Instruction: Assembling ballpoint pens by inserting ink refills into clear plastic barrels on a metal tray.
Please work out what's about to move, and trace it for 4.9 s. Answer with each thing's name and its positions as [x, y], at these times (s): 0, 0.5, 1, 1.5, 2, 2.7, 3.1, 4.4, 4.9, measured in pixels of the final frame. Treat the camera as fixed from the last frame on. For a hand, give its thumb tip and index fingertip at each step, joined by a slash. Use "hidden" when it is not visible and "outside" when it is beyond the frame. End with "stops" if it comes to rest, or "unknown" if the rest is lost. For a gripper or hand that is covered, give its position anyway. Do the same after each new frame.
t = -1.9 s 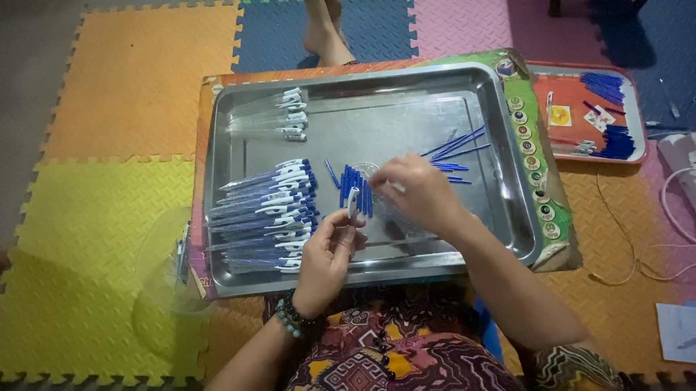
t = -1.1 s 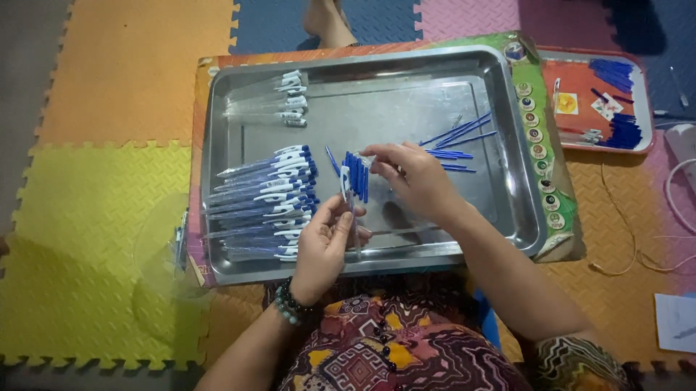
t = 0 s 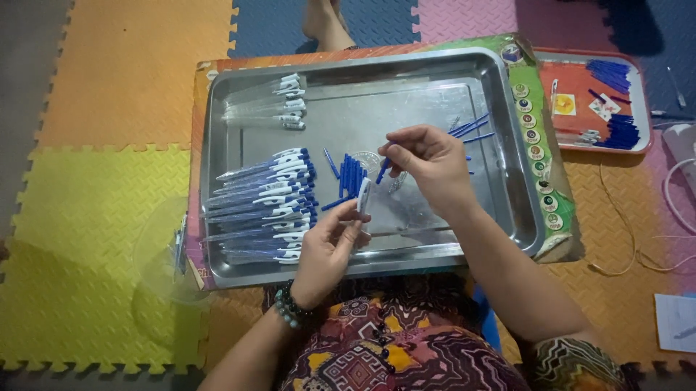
clear pen barrel with white clip: [359, 209] [363, 212] [363, 210] [362, 209] [362, 210] [338, 214] [274, 220] hidden hidden
short blue pen plunger: [383, 168] [383, 171] [378, 176] hidden hidden [349, 191] hidden hidden hidden
clear pen barrel with white clip: hidden hidden hidden hidden hidden hidden hidden [272, 123] [291, 140]
left hand: [357, 223]/[359, 200] [361, 226]/[365, 202] [361, 226]/[365, 202] [359, 224]/[363, 203] [359, 225]/[364, 206] [334, 228]/[338, 202] [239, 234]/[262, 212] unknown
right hand: [389, 149]/[390, 136] [392, 147]/[395, 139] [382, 161]/[384, 154] [375, 172]/[373, 174] [374, 179]/[374, 179] [375, 169]/[377, 161] [367, 195]/[361, 193] [303, 124]/[304, 117] [326, 133]/[328, 125]

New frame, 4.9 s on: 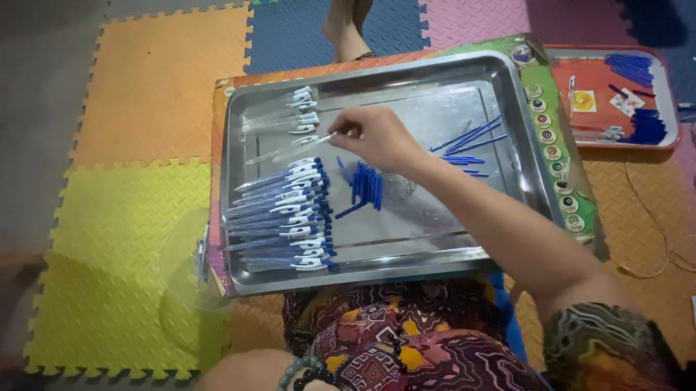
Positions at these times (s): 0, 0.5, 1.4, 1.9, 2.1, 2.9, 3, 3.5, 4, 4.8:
clear pen barrel with white clip: [298, 148] [366, 206] [370, 212] [370, 214] [371, 212] [371, 215] [367, 213] [360, 211] [365, 211] [368, 215]
thin blue ink refill: hidden hidden [438, 167] hidden hidden hidden hidden [443, 169] [426, 157] [396, 157]
right hand: [331, 139]/[333, 132] [392, 182]/[384, 172] [461, 201]/[454, 192] [393, 173]/[391, 162] [382, 178]/[382, 168] [388, 188]/[378, 179] [411, 172]/[403, 161] [462, 160]/[460, 155] [444, 144]/[439, 142] [406, 143]/[392, 146]

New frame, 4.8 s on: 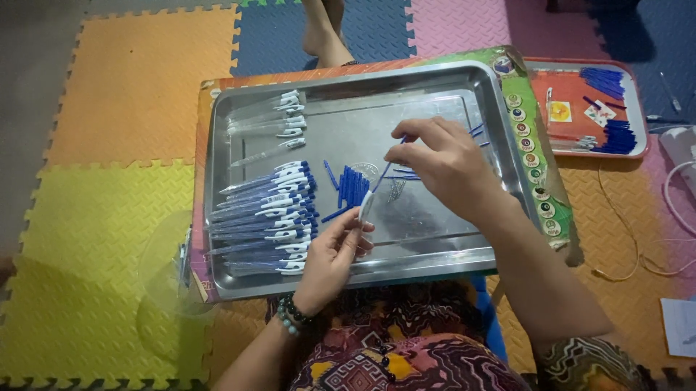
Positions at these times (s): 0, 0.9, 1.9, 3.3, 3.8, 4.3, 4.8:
clear pen barrel with white clip: [360, 220] [327, 214] [349, 215] [358, 218] stops
short blue pen plunger: [336, 214] [347, 207] [370, 176] [372, 185] hidden hidden hidden
left hand: [358, 231]/[366, 207] [327, 224]/[324, 198] [348, 227]/[349, 202] [354, 229]/[361, 206] [353, 229]/[360, 210] stops
right hand: [400, 150]/[387, 153] [351, 199]/[348, 196] [380, 171]/[372, 168] [376, 177]/[373, 170] [375, 185]/[372, 180] [374, 185]/[372, 184] [375, 191]/[375, 189]

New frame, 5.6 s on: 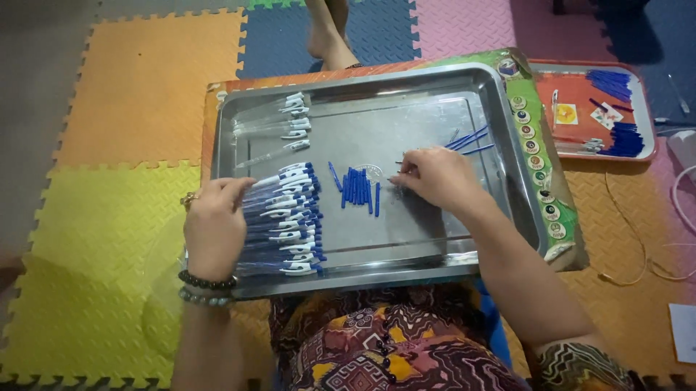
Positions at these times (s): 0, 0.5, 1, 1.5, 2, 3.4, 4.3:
clear pen barrel with white clip: [274, 154] [274, 154] [271, 166] [356, 206] [363, 215] [356, 211] [362, 219]
thin blue ink refill: hidden hidden hidden hidden hidden [421, 174] [404, 135]
left hand: [233, 201]/[256, 180] [250, 170]/[266, 156] [266, 160]/[282, 144] [364, 227]/[355, 192] [369, 241]/[361, 204] [363, 234]/[349, 199] [367, 237]/[363, 212]
right hand: [403, 180]/[406, 175] [403, 183]/[403, 179] [403, 174]/[395, 166] [396, 170]/[394, 159] [375, 183]/[377, 172] [433, 185]/[432, 183] [395, 155]/[403, 119]

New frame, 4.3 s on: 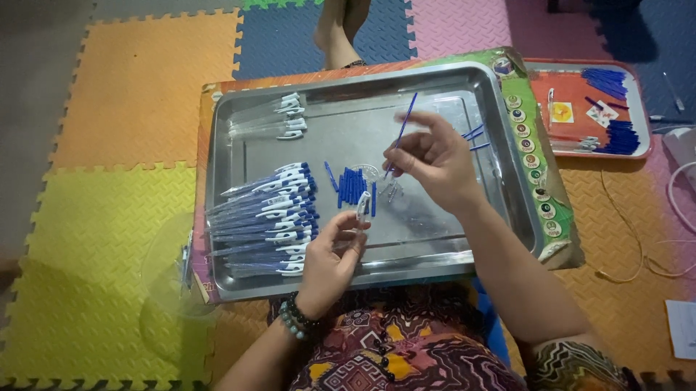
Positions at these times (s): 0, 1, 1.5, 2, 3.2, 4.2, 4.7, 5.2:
clear pen barrel with white clip: [360, 219] [361, 222] [354, 217] [357, 216] [360, 217] [361, 218] [360, 220] [269, 201]
thin blue ink refill: [400, 135] [382, 163] hidden hidden hidden hidden hidden hidden
short blue pen plunger: [374, 199] [374, 199] [374, 199] [382, 173] [370, 188] [371, 190] [372, 190] hidden
left hand: [365, 237]/[361, 212] [366, 239]/[363, 215] [362, 235]/[354, 209] [363, 237]/[355, 208] [363, 236]/[360, 210] [364, 238]/[362, 214] [363, 239]/[360, 213] [262, 218]/[270, 198]
right hand: [392, 154]/[399, 118] [384, 170]/[387, 132] [374, 189]/[370, 183] [379, 174]/[376, 157] [374, 181]/[373, 176] [375, 190]/[374, 187] [376, 178]/[376, 176] [396, 213]/[396, 208]

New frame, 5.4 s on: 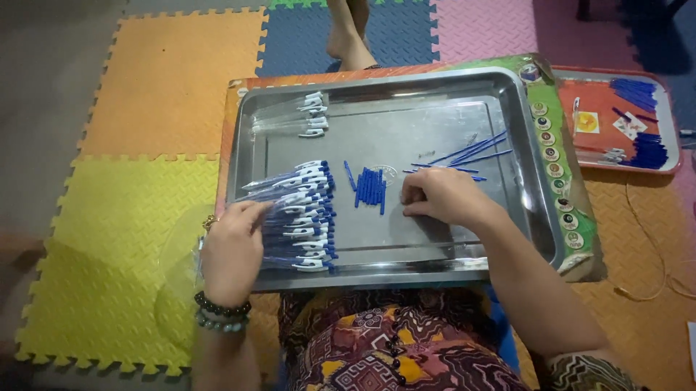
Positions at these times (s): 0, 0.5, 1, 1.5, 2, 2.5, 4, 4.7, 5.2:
clear pen barrel with white clip: [291, 135] [290, 136] [292, 143] [364, 204] [373, 220] stops
thin blue ink refill: hidden hidden hidden hidden hidden hidden [432, 175] [412, 165] [408, 165]
left hand: [258, 219]/[276, 205] [271, 145]/[288, 141] [278, 143]/[286, 141] [362, 215]/[366, 194] [370, 233]/[371, 209] [371, 233]/[374, 211] stops
right hand: [411, 214]/[411, 207] [410, 207]/[410, 203] [413, 201]/[411, 197] [425, 204]/[423, 199] [417, 184]/[409, 173] [404, 173]/[404, 166] [440, 166]/[437, 162] [405, 170]/[401, 168] [405, 168]/[398, 168]

